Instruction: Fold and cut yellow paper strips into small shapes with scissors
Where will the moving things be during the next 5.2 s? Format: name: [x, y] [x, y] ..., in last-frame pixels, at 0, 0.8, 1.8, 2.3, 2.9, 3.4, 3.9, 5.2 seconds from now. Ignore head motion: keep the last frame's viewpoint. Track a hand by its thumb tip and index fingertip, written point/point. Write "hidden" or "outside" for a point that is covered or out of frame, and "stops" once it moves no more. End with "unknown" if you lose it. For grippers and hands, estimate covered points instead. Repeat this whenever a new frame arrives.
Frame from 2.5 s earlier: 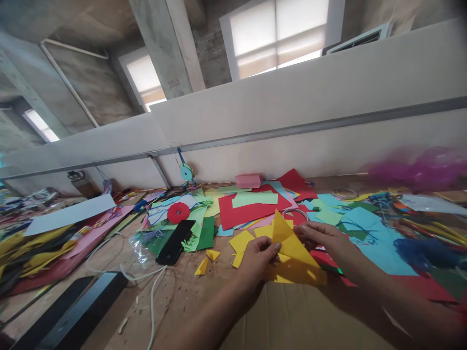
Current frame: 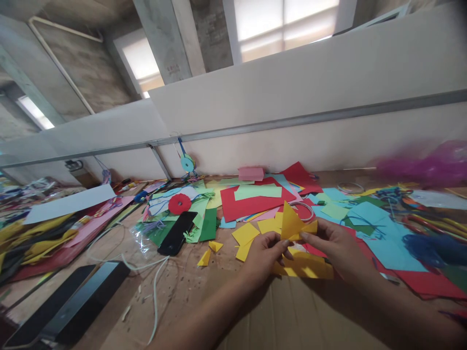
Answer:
folded yellow paper: [294, 227] [300, 223] [296, 230] [289, 225] [291, 225] [297, 227] [297, 226] [305, 242]
left hand: [293, 240]/[291, 250] [286, 233]/[290, 247] [292, 241]/[291, 250] [287, 235]/[285, 249] [291, 237]/[287, 250] [287, 234]/[287, 252] [288, 239]/[285, 248] [283, 242]/[284, 255]

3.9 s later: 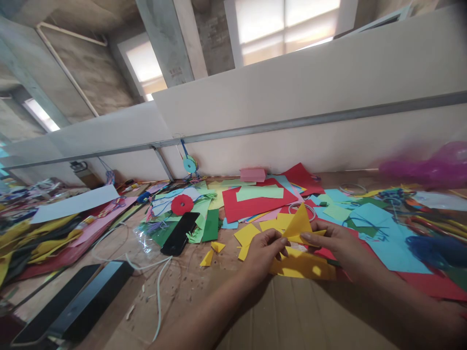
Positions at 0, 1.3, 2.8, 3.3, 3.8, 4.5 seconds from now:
folded yellow paper: [300, 227] [308, 243] [312, 243] [310, 243] [307, 241] [297, 233]
left hand: [291, 240]/[288, 248] [286, 243]/[286, 255] [292, 241]/[298, 262] [296, 245]/[296, 261] [297, 245]/[294, 258] [289, 237]/[288, 251]
right hand: [301, 234]/[302, 238] [304, 239]/[305, 232] [308, 245]/[309, 237] [309, 240]/[308, 238] [308, 238]/[302, 229] [301, 233]/[306, 235]

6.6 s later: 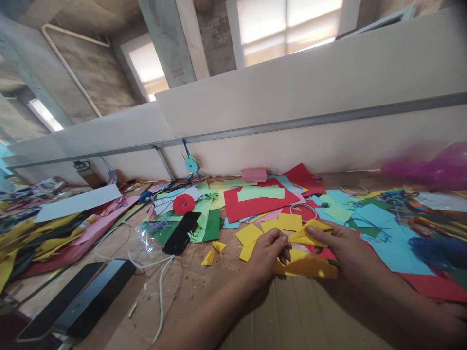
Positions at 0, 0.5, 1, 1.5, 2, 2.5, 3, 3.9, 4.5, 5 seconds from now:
folded yellow paper: [308, 233] [309, 232] [299, 235] [298, 236] [298, 236] [302, 238] [304, 236] [292, 227] [307, 233] [300, 235]
left hand: [289, 236]/[288, 248] [290, 236]/[287, 246] [296, 238]/[290, 252] [290, 236]/[288, 255] [290, 238]/[289, 257] [293, 241]/[290, 258] [293, 241]/[292, 255] [282, 233]/[282, 246] [297, 242]/[293, 257] [298, 239]/[289, 252]
right hand: [306, 228]/[303, 234] [306, 227]/[302, 231] [299, 234]/[302, 235] [302, 234]/[317, 241] [303, 233]/[316, 242] [300, 233]/[300, 237] [303, 232]/[301, 231] [319, 214]/[322, 222] [302, 234]/[300, 237] [311, 221]/[314, 235]

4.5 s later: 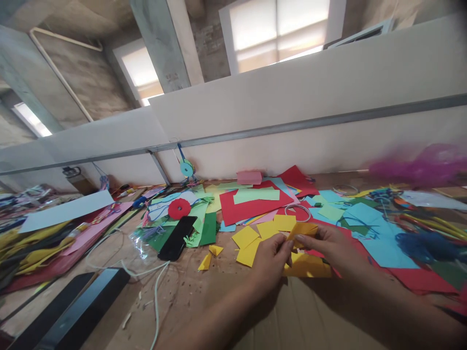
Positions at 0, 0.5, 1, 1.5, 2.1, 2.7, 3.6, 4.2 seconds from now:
folded yellow paper: [301, 233] [294, 235] [286, 231] [284, 233] [286, 235] [287, 237] stops
small pink scissors (thread snips): [322, 242] [322, 242] [317, 239] [310, 219] [309, 228] [309, 232] stops
left hand: [292, 242]/[289, 257] [292, 240]/[284, 252] [286, 233]/[277, 244] [280, 236]/[274, 248] [281, 238]/[275, 250] [283, 239]/[276, 250] stops
right hand: [296, 234]/[295, 238] [305, 222]/[308, 235] [315, 238]/[311, 240] [313, 223]/[309, 223] [306, 221]/[298, 231] [304, 229]/[300, 241] [303, 228]/[301, 242] [302, 229]/[303, 244]

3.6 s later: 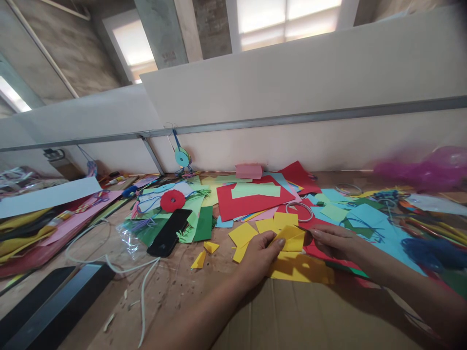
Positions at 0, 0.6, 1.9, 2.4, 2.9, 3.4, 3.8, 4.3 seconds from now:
right hand: [310, 230]/[305, 244] [309, 231]/[307, 246] [308, 233]/[308, 247] [308, 234]/[309, 248] [306, 236]/[309, 249] [304, 237]/[303, 249] [304, 233]/[313, 250] unknown

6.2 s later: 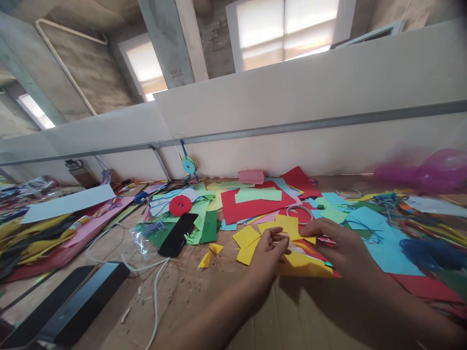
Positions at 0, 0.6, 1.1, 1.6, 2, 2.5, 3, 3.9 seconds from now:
folded yellow paper: [299, 239] [285, 248] [284, 244] [287, 246] [286, 244] [286, 246] [288, 247] [289, 240]
left hand: [291, 239]/[285, 232] [288, 239]/[290, 240] [294, 246]/[293, 241] [300, 252]/[296, 244] [293, 242]/[293, 240] [295, 245]/[293, 244] [298, 245]/[289, 248] [300, 251]/[294, 248]
right hand: [310, 240]/[303, 239] [299, 251]/[292, 252] [296, 251]/[295, 255] [296, 247]/[302, 253] [298, 238]/[299, 243] [294, 245]/[304, 254] [293, 246]/[306, 259] [296, 249]/[298, 253]

